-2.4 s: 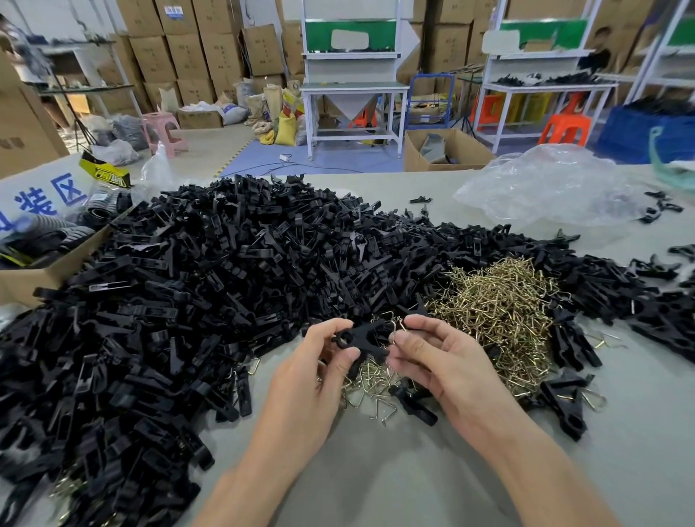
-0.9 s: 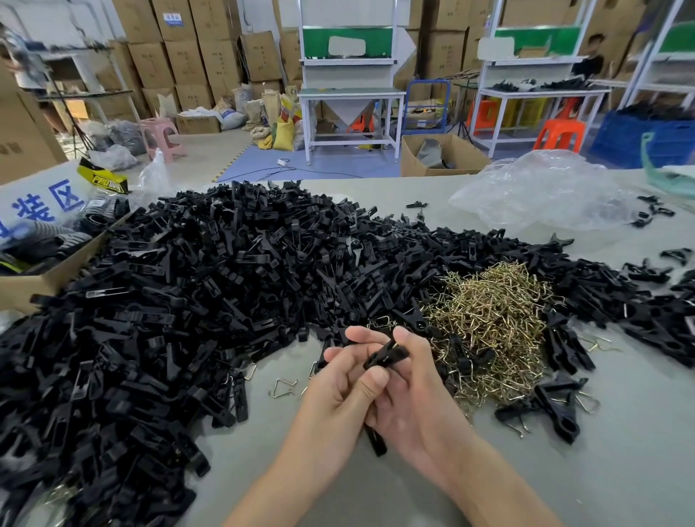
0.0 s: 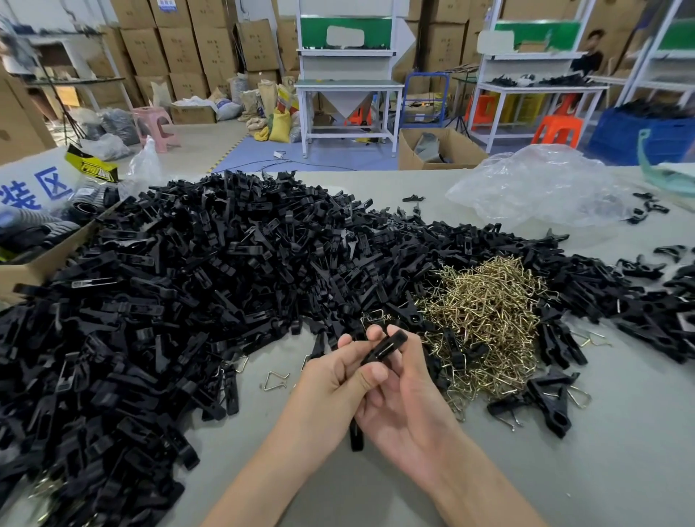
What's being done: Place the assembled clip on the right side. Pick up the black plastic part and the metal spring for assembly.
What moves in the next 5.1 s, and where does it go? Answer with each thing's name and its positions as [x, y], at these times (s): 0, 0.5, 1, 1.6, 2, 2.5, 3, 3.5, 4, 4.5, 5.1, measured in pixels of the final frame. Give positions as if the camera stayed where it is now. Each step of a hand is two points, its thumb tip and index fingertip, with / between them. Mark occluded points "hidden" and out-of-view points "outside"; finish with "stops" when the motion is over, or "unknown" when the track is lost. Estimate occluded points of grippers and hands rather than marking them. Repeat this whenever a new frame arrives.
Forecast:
black plastic clip: [384, 347] [373, 335] outside hidden hidden hidden hidden hidden hidden hidden hidden
black plastic clip: hidden hidden hidden hidden hidden hidden [345, 338] [345, 338] [384, 330] [382, 336] [388, 337]
left hand: [381, 366]/[400, 350] [374, 358]/[386, 348] [510, 398]/[523, 371] [434, 442]/[413, 392] [367, 361]/[349, 331] [365, 361]/[363, 341] [340, 335]/[346, 329] [325, 322]/[332, 319] [368, 337]/[381, 316] [372, 343]/[379, 325] [373, 340]/[385, 331]
right hand: [387, 332]/[365, 339] [372, 330]/[347, 320] outside/[694, 269] [456, 370]/[433, 335] [389, 360]/[378, 341] [377, 355]/[372, 333] [366, 367]/[365, 343] [376, 349]/[370, 338] [395, 335]/[391, 305] [391, 333]/[385, 304] [399, 333]/[387, 302]

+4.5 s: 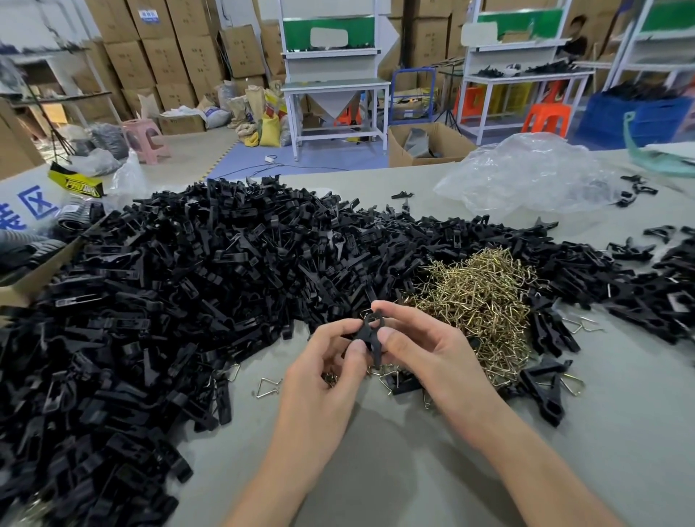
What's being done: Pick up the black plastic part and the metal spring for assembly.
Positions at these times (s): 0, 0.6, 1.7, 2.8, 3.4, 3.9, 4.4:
black plastic clip: [369, 336] [375, 337] [335, 330] [327, 323] [323, 323] [359, 335] [371, 340]
brass wire spring: hidden hidden hidden hidden [380, 374] [395, 338] [399, 331]
left hand: [360, 344]/[366, 325] [360, 341]/[372, 331] [324, 335]/[330, 324] [316, 329]/[314, 318] [316, 328]/[313, 319] [342, 344]/[345, 327] [357, 353]/[359, 333]
right hand: [378, 333]/[371, 303] [386, 332]/[373, 302] [395, 337]/[384, 330] [371, 388]/[374, 379] [383, 373]/[384, 377] [397, 337]/[379, 306] [398, 328]/[396, 318]

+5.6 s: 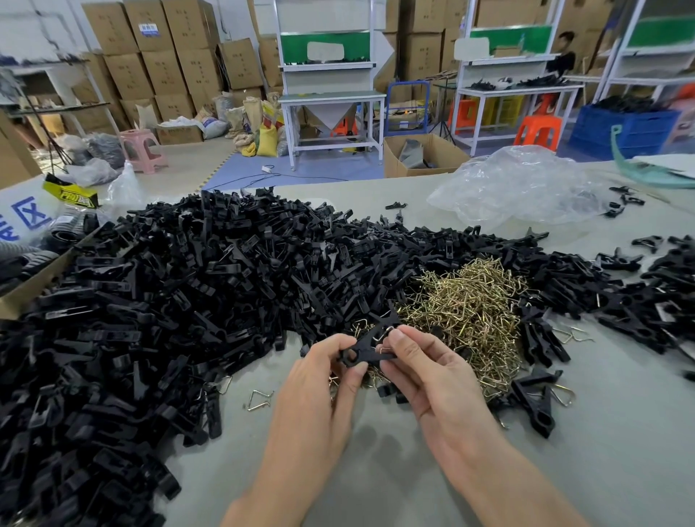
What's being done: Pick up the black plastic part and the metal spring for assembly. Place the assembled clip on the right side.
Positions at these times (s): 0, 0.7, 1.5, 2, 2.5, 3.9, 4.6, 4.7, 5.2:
black plastic clip: [366, 348] [365, 352] [388, 365] [385, 352] [405, 353] hidden hidden hidden hidden
black plastic clip: hidden hidden hidden hidden hidden hidden [362, 322] [345, 329] [337, 335]
left hand: [371, 376]/[372, 346] [355, 367]/[360, 348] [393, 385]/[400, 346] [387, 377]/[390, 354] [404, 385]/[395, 353] [339, 369]/[323, 335] [305, 336]/[315, 332] [310, 336]/[319, 330] [324, 340]/[330, 330]
right hand: [395, 340]/[391, 331] [375, 343]/[348, 347] [388, 343]/[359, 352] [385, 334]/[350, 334] [381, 369]/[365, 358] [351, 370]/[357, 353] [366, 336]/[360, 309] [360, 337]/[352, 315] [349, 340]/[342, 321]

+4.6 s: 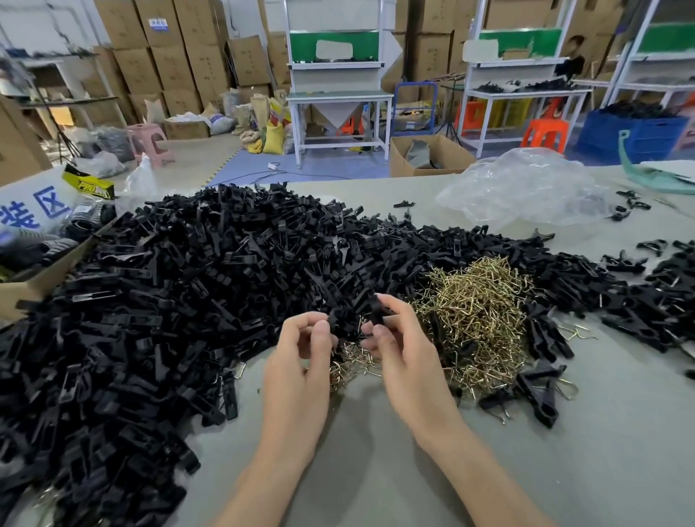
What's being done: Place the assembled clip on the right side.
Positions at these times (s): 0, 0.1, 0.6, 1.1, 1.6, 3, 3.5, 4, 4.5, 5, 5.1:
black plastic clip: [375, 313] [358, 319] [351, 325] [352, 317] [353, 318] [329, 326] [330, 326] [337, 326] [362, 335] [373, 345] [375, 347]
brass wire spring: hidden hidden hidden hidden hidden hidden [375, 367] [379, 344] [383, 331] [389, 351] [389, 354]
left hand: [321, 324]/[331, 320] [326, 324]/[335, 319] [339, 329]/[345, 320] [340, 328]/[343, 316] [342, 331]/[346, 321] [327, 335]/[318, 321] [328, 337]/[319, 322] [335, 339]/[328, 327] [361, 353]/[361, 332] [365, 359]/[371, 331] [364, 360]/[369, 331]
right hand: [378, 326]/[373, 300] [373, 327]/[365, 306] [361, 330]/[356, 312] [361, 332]/[361, 301] [357, 332]/[358, 307] [374, 351]/[371, 346] [374, 365]/[368, 357] [381, 348]/[367, 317] [391, 336]/[392, 295] [387, 339]/[408, 277] [384, 344]/[406, 280]

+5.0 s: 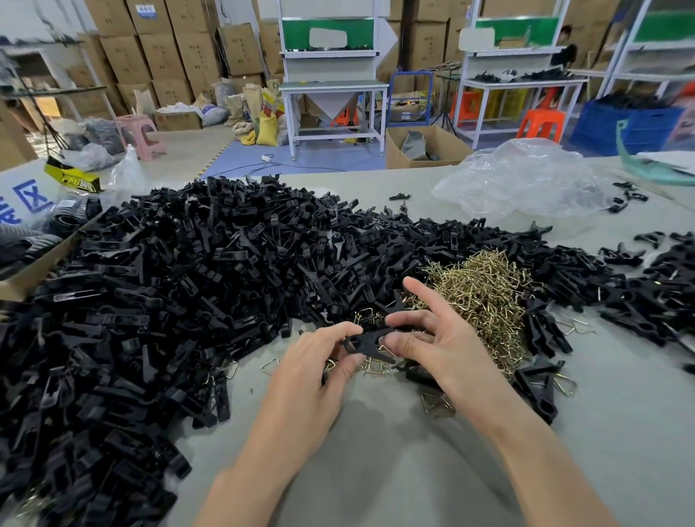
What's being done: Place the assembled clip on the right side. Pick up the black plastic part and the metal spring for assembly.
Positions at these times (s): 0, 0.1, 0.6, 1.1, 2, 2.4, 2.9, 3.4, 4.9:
black plastic clip: [369, 343] [370, 345] [373, 349] [381, 341] [380, 342] [382, 343] [378, 332] [477, 341] hidden
left hand: [360, 358]/[366, 329] [359, 359]/[364, 329] [360, 360]/[368, 335] [376, 357]/[388, 342] [380, 358]/[393, 349] [384, 361]/[398, 357] [372, 346]/[385, 340] [405, 370]/[416, 374] [327, 322]/[331, 318]
right hand: [383, 337]/[404, 273] [380, 342]/[403, 275] [379, 340]/[387, 289] [388, 311]/[342, 312] [375, 314]/[343, 324] [368, 322]/[351, 331] [381, 308]/[349, 319] [468, 325]/[441, 337] [378, 338]/[384, 330]

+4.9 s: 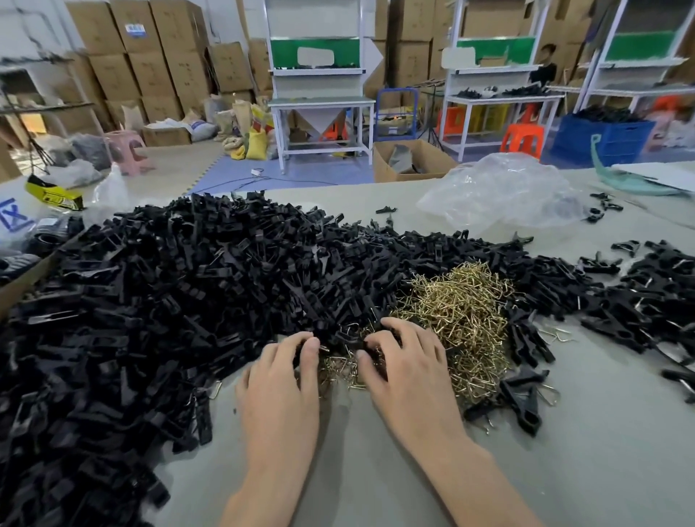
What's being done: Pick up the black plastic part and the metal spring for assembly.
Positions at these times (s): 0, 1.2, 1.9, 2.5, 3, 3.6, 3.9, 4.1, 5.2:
black plastic clip: hidden [344, 339] [363, 334] [343, 336] [350, 336] [351, 358] [363, 366] [353, 354] [312, 334]
left hand: [309, 339]/[315, 334] [301, 330]/[306, 335] [354, 355]/[355, 331] [336, 349]/[336, 325] [344, 351]/[341, 324] [357, 364]/[342, 318] [361, 378]/[368, 345] [352, 367]/[353, 345] [310, 341]/[303, 328]
right hand: [363, 353]/[369, 345] [365, 358]/[373, 348] [361, 345]/[357, 333] [361, 346]/[356, 319] [356, 349]/[360, 322] [361, 353]/[340, 335] [364, 360]/[359, 337] [372, 339]/[368, 319] [357, 365]/[356, 352]

